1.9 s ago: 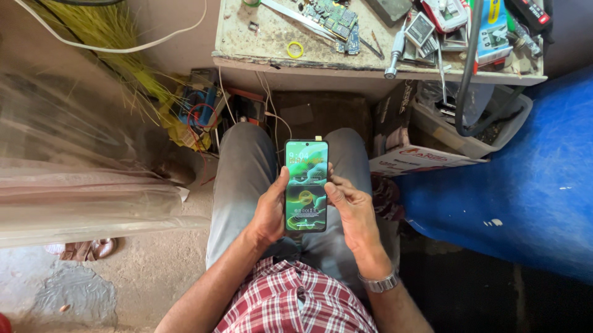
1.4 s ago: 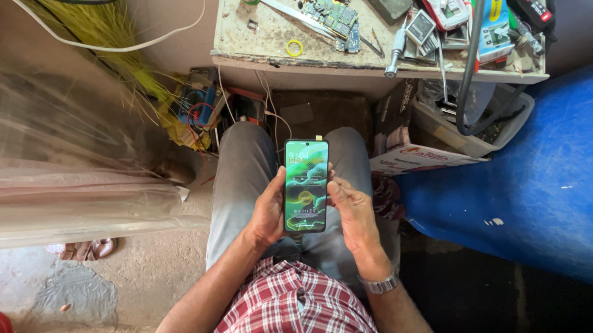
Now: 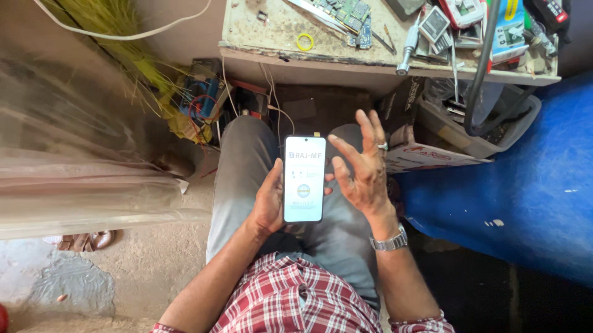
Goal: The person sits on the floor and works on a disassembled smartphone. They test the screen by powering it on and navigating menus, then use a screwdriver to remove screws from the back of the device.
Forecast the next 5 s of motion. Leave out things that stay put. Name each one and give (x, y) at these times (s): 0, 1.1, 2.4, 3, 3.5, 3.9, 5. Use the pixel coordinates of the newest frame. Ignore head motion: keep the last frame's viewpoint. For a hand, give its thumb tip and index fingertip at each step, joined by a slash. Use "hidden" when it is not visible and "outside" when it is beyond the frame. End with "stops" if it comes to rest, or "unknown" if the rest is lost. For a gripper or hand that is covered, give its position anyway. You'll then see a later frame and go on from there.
smartphone with printed screen film: (304, 179) (301, 174) (298, 174) stops
left hand: (277, 159)/(316, 157) (272, 156)/(310, 146) (266, 157)/(308, 148) (264, 158)/(307, 151) (266, 158)/(306, 151) stops
right hand: (334, 160)/(332, 140) (307, 235)/(300, 218) (324, 222)/(322, 207) (313, 206)/(310, 185) (296, 209)/(292, 186) (308, 203)/(306, 183) (296, 213)/(293, 197)

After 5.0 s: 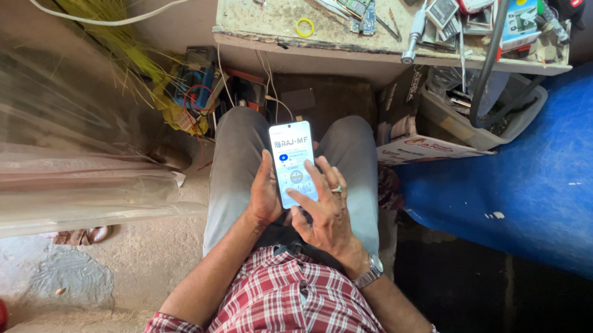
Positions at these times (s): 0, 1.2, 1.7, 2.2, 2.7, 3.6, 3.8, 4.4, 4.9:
smartphone with printed screen film: (294, 165) (290, 165) (292, 167) (291, 164) (288, 156) (345, 185) (376, 211) (337, 272) (392, 272)
left hand: (261, 151)/(302, 141) (257, 151)/(300, 139) (261, 152)/(302, 140) (260, 145)/(309, 140) (253, 142)/(298, 127) (294, 223)/(290, 212) (290, 242)/(281, 238) (308, 249)/(295, 246) (367, 224)/(347, 215)
right hand: (296, 207)/(292, 190) (313, 197)/(314, 179) (309, 191)/(312, 166) (316, 189)/(320, 166) (302, 196)/(301, 184) (382, 199)/(343, 184) (414, 231)/(368, 206) (383, 269)/(343, 262) (435, 282)/(387, 262)

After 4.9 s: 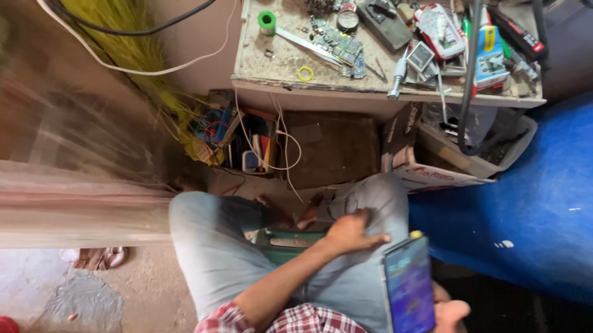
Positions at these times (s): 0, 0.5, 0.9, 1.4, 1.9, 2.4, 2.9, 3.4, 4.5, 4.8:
smartphone with printed screen film: (410, 287) (437, 267) (421, 250) (411, 241) (381, 233) (397, 215) (433, 196) (475, 202) (473, 226) (426, 218)
left hand: (383, 235)/(361, 226) (395, 245)/(386, 244) (371, 237)/(362, 233) (202, 215)/(172, 217) (198, 236)/(192, 245) (265, 176)/(255, 171) (308, 234)/(290, 230) (315, 243)/(301, 243) (306, 233)/(288, 229) (315, 220)/(298, 214)
right hand: (456, 299)/(405, 276) (494, 294)/(429, 263) (474, 270)/(420, 242) (464, 259)/(409, 234) (432, 245)/(379, 222) (450, 228)/(393, 207) (491, 220)/(430, 190) (540, 236)/(466, 212) (561, 258)/(469, 236) (503, 239)/(430, 210)

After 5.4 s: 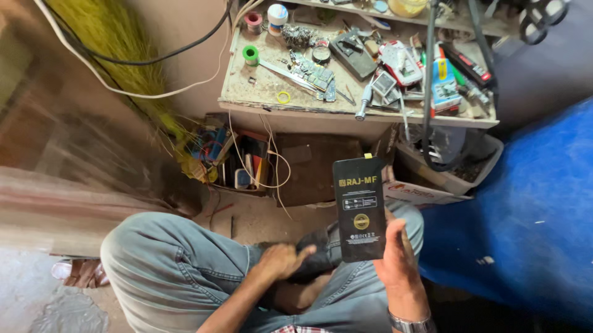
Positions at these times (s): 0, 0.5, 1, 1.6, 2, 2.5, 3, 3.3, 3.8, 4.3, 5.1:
smartphone with printed screen film: (359, 209) (314, 206) (296, 175) (293, 183) (294, 184) (297, 185) (290, 183) (292, 185) (284, 182) (290, 187) (285, 183)
left hand: (312, 247)/(291, 258) (290, 195)/(315, 198) (312, 195)/(294, 163) (306, 196)/(298, 164) (306, 198)/(296, 161) (308, 202)/(296, 161) (306, 194)/(279, 159) (264, 167)/(290, 166) (251, 164)/(296, 160) (260, 168)/(301, 168) (254, 165)/(298, 166)
right hand: (403, 220)/(362, 199) (344, 211)/(317, 200) (322, 184)/(303, 182) (312, 187)/(305, 187) (312, 190)/(307, 188) (316, 193)/(310, 191) (314, 191)/(305, 184) (314, 191)/(305, 183) (298, 208)/(303, 194) (286, 179)/(298, 146) (292, 187)/(299, 163)

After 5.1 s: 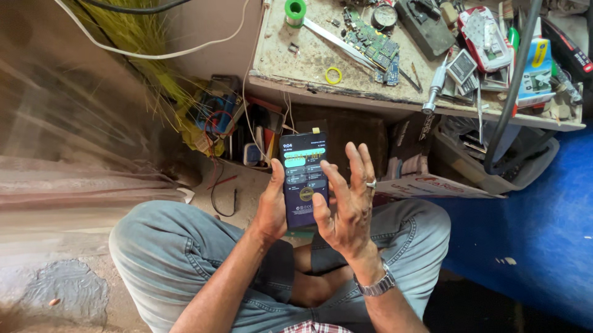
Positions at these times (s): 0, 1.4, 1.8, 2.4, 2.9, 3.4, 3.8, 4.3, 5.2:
smartphone with printed screen film: (305, 181) (300, 178) (295, 171) (285, 168) (279, 163) (278, 161) (280, 165) stops
left hand: (271, 160)/(320, 161) (269, 163)/(306, 151) (261, 157)/(310, 149) (246, 152)/(304, 146) (237, 149)/(293, 137) (237, 147)/(292, 136) (239, 152)/(293, 137) (244, 152)/(298, 142) (250, 157)/(291, 141)
right hand: (316, 193)/(325, 163) (297, 171)/(301, 140) (295, 198)/(296, 170) (297, 214)/(298, 188) (301, 227)/(302, 203) (298, 224)/(298, 199) (302, 215)/(303, 188) (298, 203)/(298, 178) (287, 176)/(287, 149)

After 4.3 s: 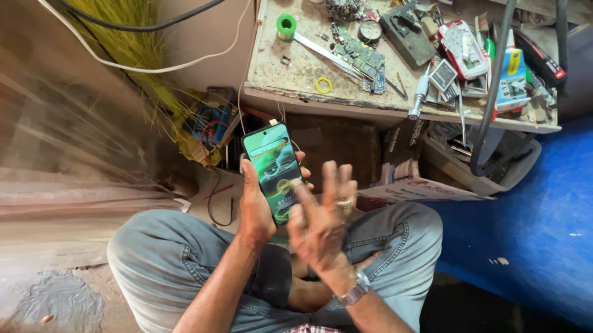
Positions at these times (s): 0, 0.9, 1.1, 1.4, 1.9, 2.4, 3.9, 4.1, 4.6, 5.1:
right hand: (291, 210)/(290, 186) (279, 185)/(278, 158) (276, 173)/(277, 147) (279, 162)/(276, 135) (283, 204)/(279, 180) (294, 231)/(291, 205) (277, 193)/(271, 168) (280, 211)/(275, 188) (294, 213)/(289, 191) (332, 177)/(325, 154)

